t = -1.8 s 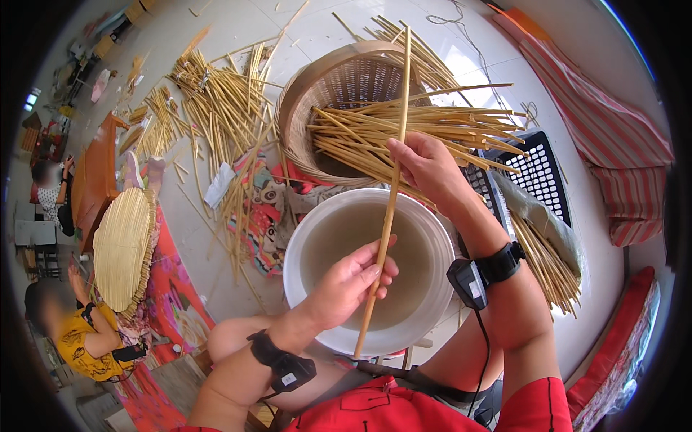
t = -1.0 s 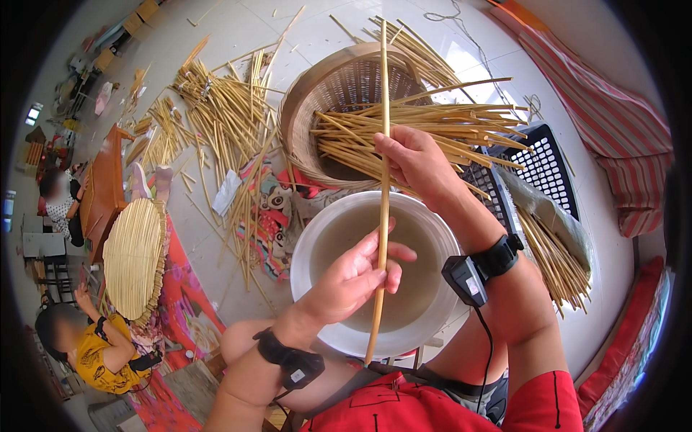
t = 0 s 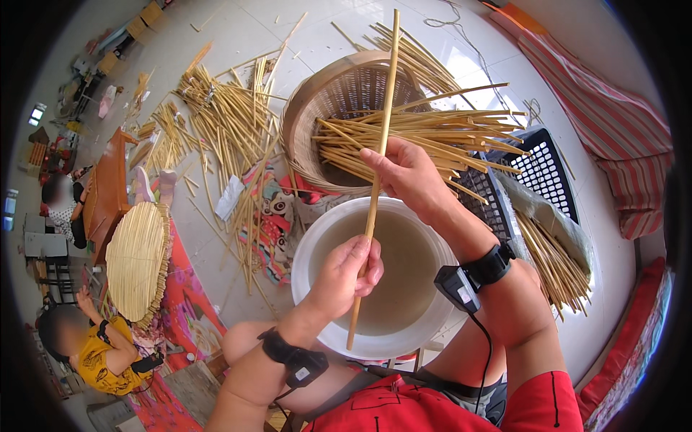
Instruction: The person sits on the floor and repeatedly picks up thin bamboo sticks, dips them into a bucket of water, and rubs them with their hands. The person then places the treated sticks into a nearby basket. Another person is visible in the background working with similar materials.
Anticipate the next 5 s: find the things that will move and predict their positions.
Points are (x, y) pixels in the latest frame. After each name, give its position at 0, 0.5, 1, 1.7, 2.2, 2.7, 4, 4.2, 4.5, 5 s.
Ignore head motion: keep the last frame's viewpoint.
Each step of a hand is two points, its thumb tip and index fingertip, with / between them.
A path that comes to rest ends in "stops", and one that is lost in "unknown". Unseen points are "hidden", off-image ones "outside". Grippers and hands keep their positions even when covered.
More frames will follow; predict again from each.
long thin bamboo stick: (377, 179) (365, 185) (351, 172) (345, 169) (346, 168) (367, 158) (363, 174) (375, 161) (397, 148) (402, 139)
left hand: (363, 238)/(376, 255) (358, 228)/(377, 219) (345, 214)/(363, 240) (343, 225)/(349, 247) (343, 227)/(349, 247) (360, 233)/(377, 223) (356, 217)/(371, 239) (379, 235)/(380, 251) (385, 262)/(382, 270) (351, 278)/(347, 258)
right hand: (364, 148)/(370, 165) (364, 158)/(357, 189) (345, 188)/(345, 214) (338, 200)/(332, 212) (338, 197)/(342, 220) (362, 187)/(374, 197) (359, 201)/(369, 219) (371, 185)/(377, 197) (389, 156)/(396, 172) (396, 147)/(405, 160)

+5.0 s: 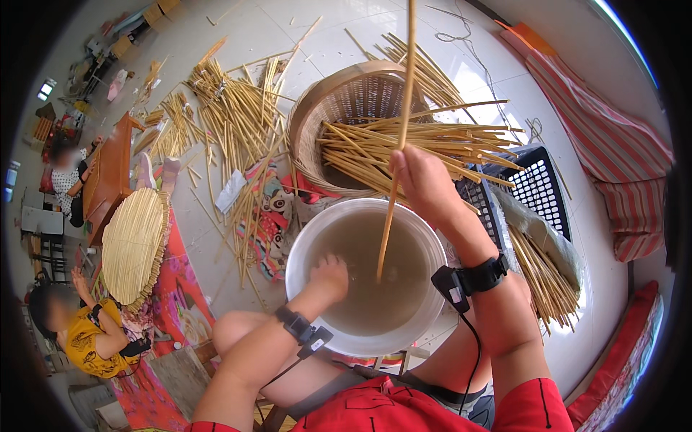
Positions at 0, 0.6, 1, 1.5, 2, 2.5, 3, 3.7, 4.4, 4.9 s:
long thin bamboo stick: (401, 146) (406, 174) (384, 179) (384, 180) (392, 152) (381, 157) (431, 144) (432, 165) (466, 132) (477, 117)
left hand: (343, 278)/(341, 258) (381, 265)/(395, 238) (359, 234)/(378, 256) (381, 257)/(395, 238) (353, 252)/(344, 240) (366, 225)/(383, 224) (381, 260)/(385, 270) (369, 271)/(387, 276) (365, 268)/(357, 271) (366, 282)/(361, 280)
right hand: (395, 152)/(403, 166) (413, 132)/(407, 158) (381, 160)/(382, 174) (380, 159)/(382, 176) (384, 160)/(396, 172) (370, 178)/(380, 185) (430, 119)/(429, 138) (444, 113)/(442, 135) (480, 104)/(468, 119) (473, 106)/(474, 108)

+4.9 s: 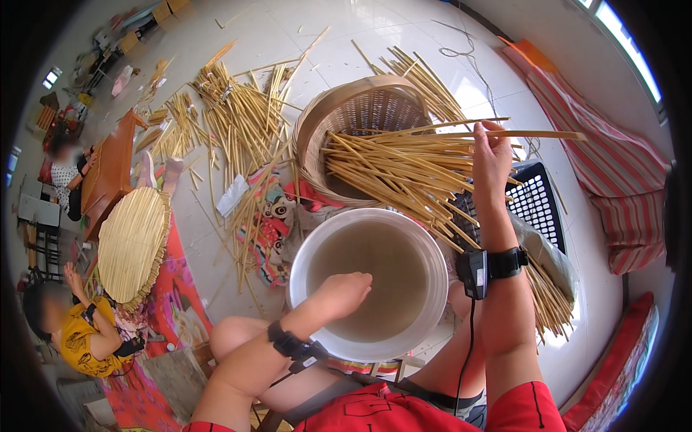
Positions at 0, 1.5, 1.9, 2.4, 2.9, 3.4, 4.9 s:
left hand: (368, 290)/(363, 287) (347, 284)/(345, 270) (355, 279)/(356, 268) stops
right hand: (478, 124)/(479, 125) (365, 240)/(358, 222) (433, 231)/(426, 211) (559, 318)/(560, 317) (567, 303)/(568, 304) (561, 306)/(561, 311) unknown

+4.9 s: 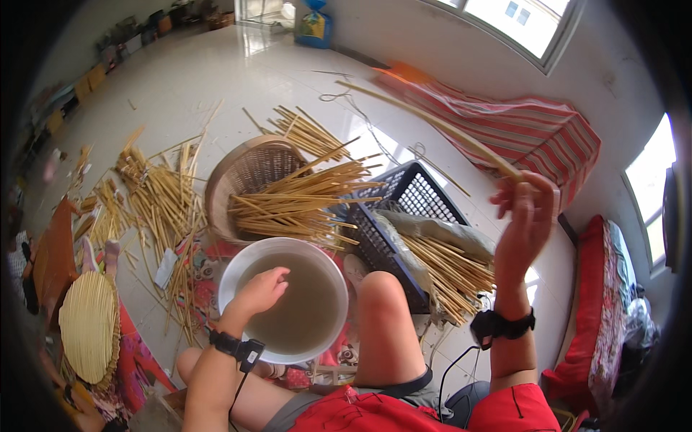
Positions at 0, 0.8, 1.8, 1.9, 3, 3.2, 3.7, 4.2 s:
long thin bamboo stick: (446, 126) (231, 208) (284, 218) (283, 215) (288, 219) (281, 226) (286, 227) (285, 218)
left hand: (285, 284)/(286, 273) (257, 255)/(265, 255) (292, 292)/(296, 282) (292, 291)/(296, 280) (281, 277)/(289, 268) (275, 274)/(287, 279) (283, 275)/(293, 270) (275, 283)/(272, 284)
right hand: (525, 185)/(524, 174) (278, 278)/(282, 259) (282, 252)/(287, 253) (282, 248)/(286, 251) (282, 203)/(287, 216) (274, 213)/(281, 225) (278, 209)/(284, 219) (278, 225)/(287, 230)

